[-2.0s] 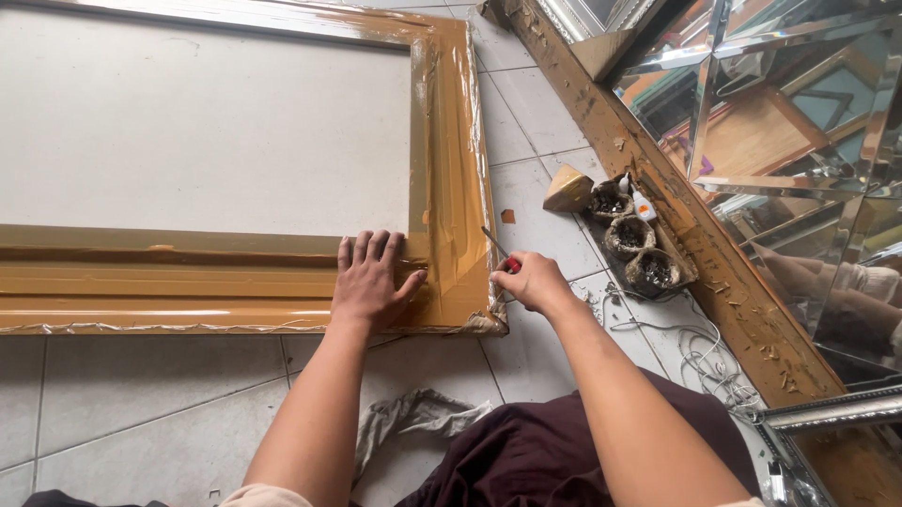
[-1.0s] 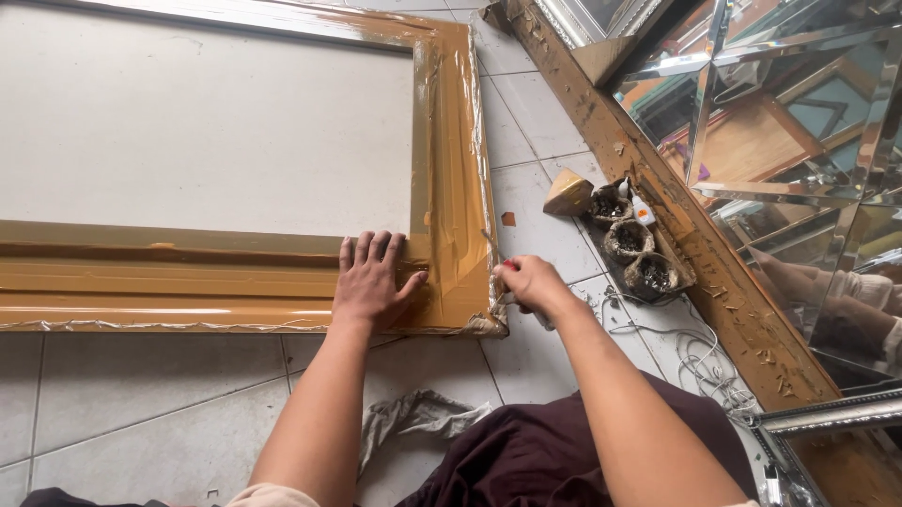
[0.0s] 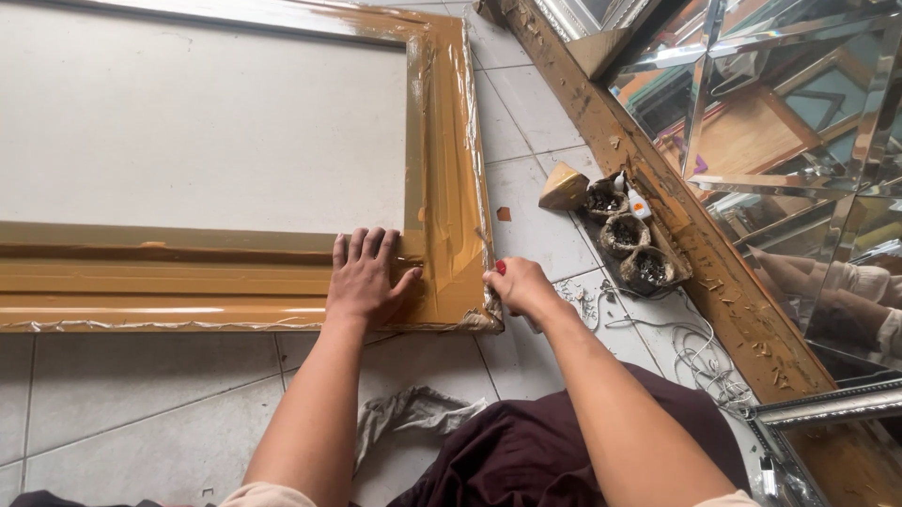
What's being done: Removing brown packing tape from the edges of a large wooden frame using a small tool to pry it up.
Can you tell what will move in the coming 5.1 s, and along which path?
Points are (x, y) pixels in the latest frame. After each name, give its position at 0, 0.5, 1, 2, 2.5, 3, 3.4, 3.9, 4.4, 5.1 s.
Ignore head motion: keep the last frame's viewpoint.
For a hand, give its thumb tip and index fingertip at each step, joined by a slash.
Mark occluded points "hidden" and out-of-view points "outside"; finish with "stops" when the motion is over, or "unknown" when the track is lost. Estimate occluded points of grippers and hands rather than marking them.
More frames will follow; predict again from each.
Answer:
screwdriver with red and grey handle: (500, 268) (521, 252) (494, 268) (495, 271) (510, 262) (501, 276) (501, 273) (583, 247) (605, 287) (534, 324)
left hand: (415, 274)/(394, 232) (415, 274)/(394, 232) (416, 274)/(395, 233) (414, 275)/(394, 234) (415, 275)/(394, 233) (416, 276)/(395, 235) (416, 278)/(395, 236) (415, 276)/(395, 234) (416, 276)/(395, 236) (447, 277)/(406, 231)
right hand: (486, 282)/(497, 292) (495, 263)/(508, 265) (490, 272)/(494, 288) (485, 278)/(493, 288) (489, 272)/(504, 279) (482, 290)/(495, 293) (490, 279)/(497, 291) (568, 275)/(578, 275) (590, 301)/(592, 303) (527, 323)/(524, 305)

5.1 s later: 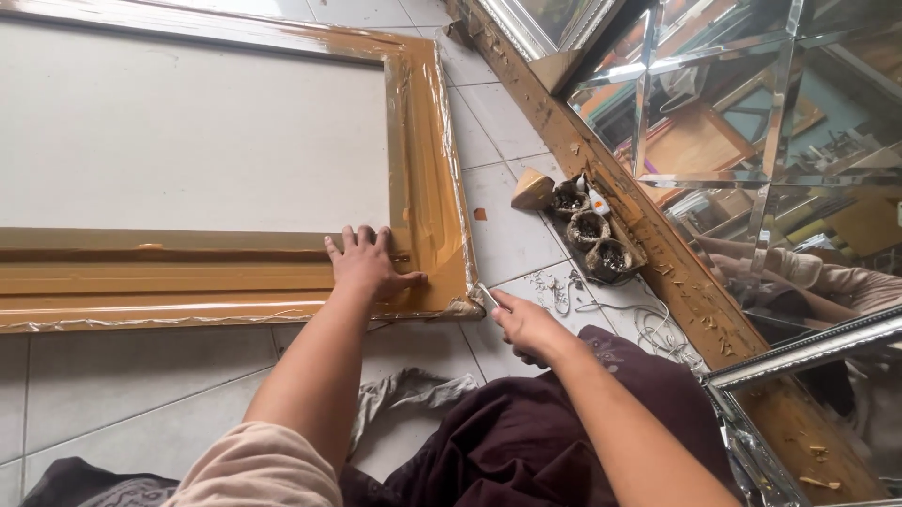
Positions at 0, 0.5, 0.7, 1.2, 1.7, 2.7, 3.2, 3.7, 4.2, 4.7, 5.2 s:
screwdriver with red and grey handle: (506, 314) (499, 320) (498, 316) (464, 339) (502, 297) (480, 331) (483, 312) (499, 245) (485, 264) (478, 268) (476, 268)
left hand: (423, 274)/(383, 233) (419, 278)/(381, 231) (418, 278)/(381, 232) (411, 277)/(376, 232) (410, 277)/(372, 232) (413, 271)/(377, 231) (409, 274)/(374, 228) stops
right hand: (499, 313)/(496, 298) (493, 311)/(486, 296) (492, 310)/(488, 294) (466, 306)/(453, 325) (510, 279)/(517, 291) (473, 305)/(464, 314) (506, 280)/(483, 294) (482, 258)/(488, 263) (477, 282)/(475, 285) (476, 289)/(477, 286) (469, 292)/(481, 288)

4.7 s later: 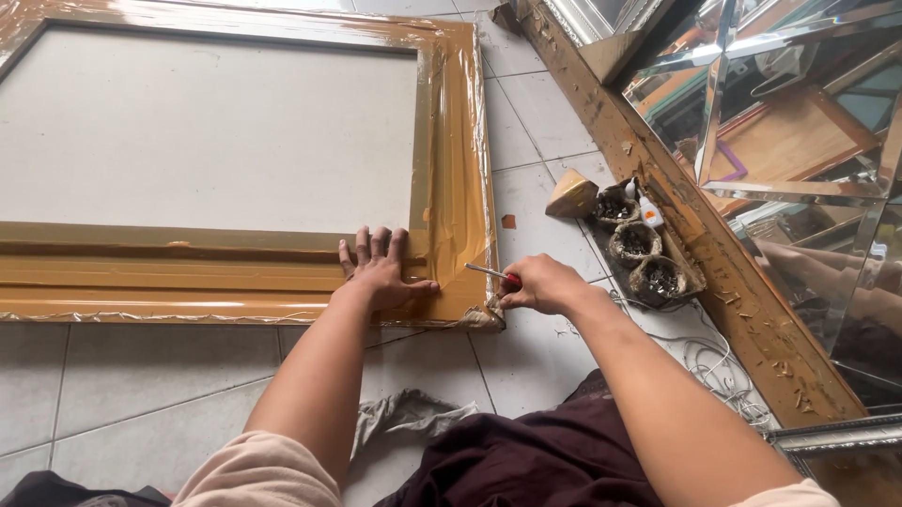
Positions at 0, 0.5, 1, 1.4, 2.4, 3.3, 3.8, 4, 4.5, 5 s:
screwdriver with red and grey handle: (512, 280) (510, 280) (507, 281) (515, 272) (508, 278) (525, 260) (584, 279) (586, 275) (526, 318) (525, 315)
right hand: (508, 302)/(510, 300) (501, 305)/(514, 302) (494, 306)/(507, 305) (500, 290)/(505, 290) (502, 307)/(507, 302) (514, 273)/(515, 272) (577, 299)/(576, 299) (578, 293)/(577, 295) (518, 310)/(515, 300) (521, 310)/(513, 301)

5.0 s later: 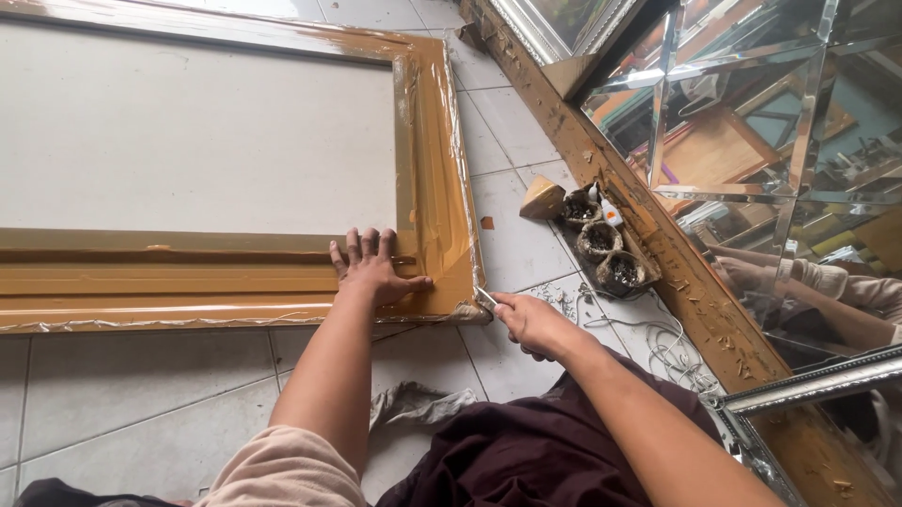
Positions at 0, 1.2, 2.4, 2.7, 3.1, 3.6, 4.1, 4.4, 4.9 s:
screwdriver with red and grey handle: (506, 313) (496, 340) (483, 264) (479, 271) (463, 279) (478, 272) (483, 252) (555, 259) (542, 275)
left hand: (432, 281)/(391, 239) (422, 284)/(388, 237) stops
right hand: (503, 307)/(494, 300) (486, 316)/(478, 336) (471, 274)/(479, 283) (466, 286)/(475, 279) (466, 287)/(476, 287) (474, 284)/(486, 293) (465, 263)/(472, 270) (541, 278)/(546, 277) (530, 286)/(538, 291)

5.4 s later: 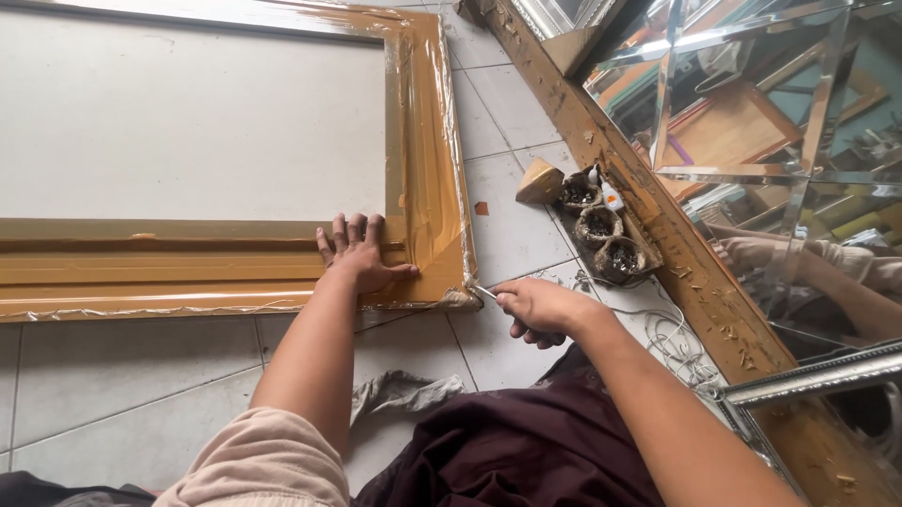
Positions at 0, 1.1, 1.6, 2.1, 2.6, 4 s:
screwdriver with red and grey handle: (510, 306) (448, 339) (446, 336) (464, 333) (510, 248) (507, 284)
right hand: (504, 297)/(500, 314) (452, 313)/(447, 318) (456, 298)/(449, 315) (444, 325)/(469, 313) (496, 258)/(502, 259) (476, 273)/(493, 286)

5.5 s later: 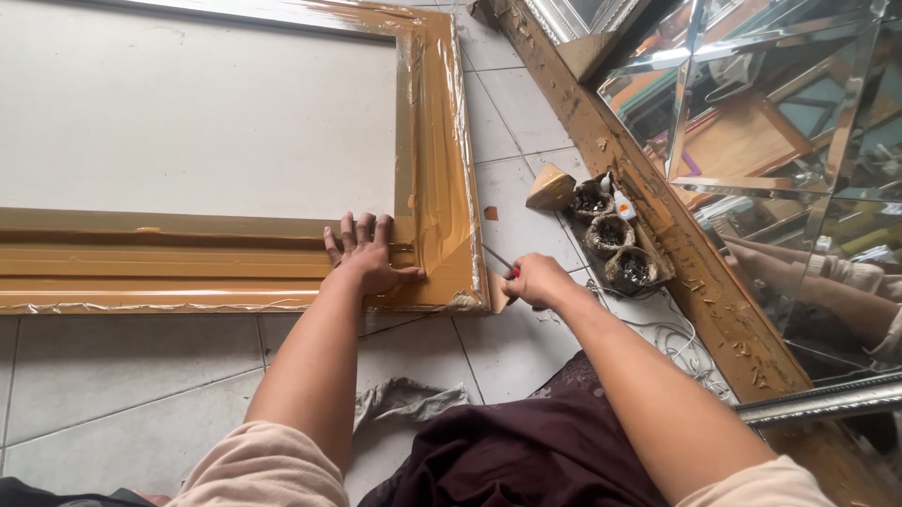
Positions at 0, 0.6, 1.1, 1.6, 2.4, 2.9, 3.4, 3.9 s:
screwdriver with red and grey handle: (514, 270) (497, 333) (500, 326) (497, 323) (482, 312) (503, 283) (484, 335) (480, 336)
left hand: (423, 273)/(389, 221) (424, 269)/(390, 221) (425, 269)/(391, 221) (425, 266)/(391, 218) (421, 251)/(387, 203) stops
right hand: (503, 289)/(508, 284) (482, 324)/(486, 315) (495, 329)/(489, 312) (495, 331)/(479, 302) (472, 310)/(493, 304) (484, 280)/(492, 292) (475, 314)/(462, 324) (474, 311)/(459, 322)

